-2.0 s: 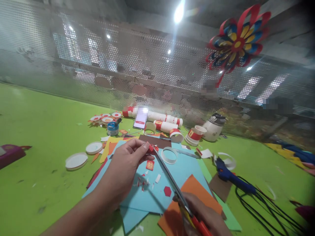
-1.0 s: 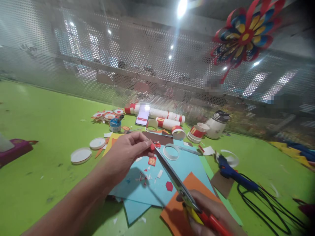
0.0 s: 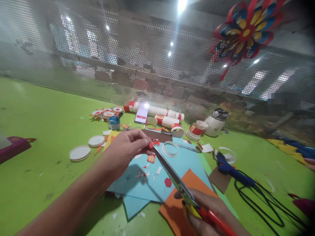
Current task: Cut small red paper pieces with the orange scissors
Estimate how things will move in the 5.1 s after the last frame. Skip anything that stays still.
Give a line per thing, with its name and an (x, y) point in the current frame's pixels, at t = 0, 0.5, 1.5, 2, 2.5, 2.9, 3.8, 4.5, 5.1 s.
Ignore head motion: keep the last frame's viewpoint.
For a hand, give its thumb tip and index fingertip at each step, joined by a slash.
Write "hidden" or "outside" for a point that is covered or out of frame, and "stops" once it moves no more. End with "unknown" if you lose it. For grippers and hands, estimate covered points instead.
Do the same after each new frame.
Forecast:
scissors with orange and yellow handles: (182, 189) (181, 186) (179, 174) (184, 180) stops
small red paper piece: (151, 145) (150, 142) (159, 155) (163, 167) (161, 170) (160, 157) (163, 164) (166, 173) (165, 176)
left hand: (155, 140)/(149, 145) (154, 137)/(148, 143) (161, 150)/(157, 155) (165, 162)/(163, 166) (164, 162)/(160, 165) (165, 149)/(158, 158) (168, 157)/(162, 162) (169, 169)/(167, 169) (170, 174)/(167, 173)
right hand: (187, 209)/(175, 199) (189, 208)/(177, 197) (188, 187)/(183, 177) (171, 175)/(167, 173) (174, 158)/(170, 158) (223, 118)/(216, 107) (173, 172)/(166, 168) (171, 176)/(169, 182) (171, 176)/(168, 180)

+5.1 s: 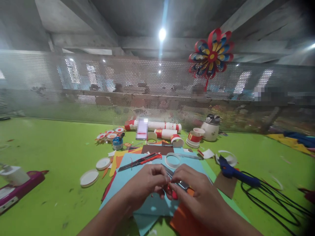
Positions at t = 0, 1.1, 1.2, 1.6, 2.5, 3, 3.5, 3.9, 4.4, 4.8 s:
small red paper piece: (168, 186) (169, 186) (167, 187) (170, 191) (165, 178) (168, 185) (170, 190) stops
left hand: (172, 183)/(169, 183) (172, 178)/(168, 179) (171, 179)/(168, 180) (174, 185)/(169, 187) (168, 174)/(165, 177) (170, 179)/(168, 182) (173, 184)/(171, 186) (172, 186)/(172, 190) (172, 188)/(173, 192) (172, 186)/(171, 190)
right hand: (173, 185)/(171, 189) (172, 190)/(173, 196) (174, 199)/(174, 202) (192, 139)/(183, 123) (183, 189)/(177, 182) (181, 198)/(180, 200) (176, 197)/(171, 194) (178, 193)/(174, 196) stops

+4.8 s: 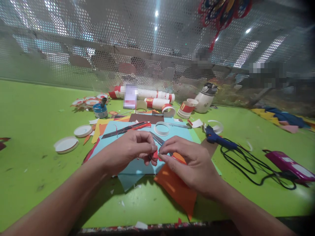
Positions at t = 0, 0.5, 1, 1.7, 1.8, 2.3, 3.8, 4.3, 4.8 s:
small red paper piece: (156, 155) (136, 119) (145, 130) (158, 145) (157, 145) (161, 145) (162, 144) (163, 145) (163, 148)
left hand: (158, 150)/(156, 154) (130, 116)/(128, 120) (132, 115)/(129, 121) (160, 138)/(158, 144) (160, 138)/(157, 144) (161, 139)/(160, 145) (163, 138)/(161, 146) (165, 140)/(162, 149) (165, 142)/(162, 151)
right hand: (162, 157)/(159, 160) (165, 154)/(159, 159) (164, 152)/(160, 158) (167, 156)/(160, 151) (167, 157)/(161, 152) (165, 152)/(160, 151) (166, 150)/(161, 151) (166, 150)/(163, 153) (165, 153)/(165, 157)

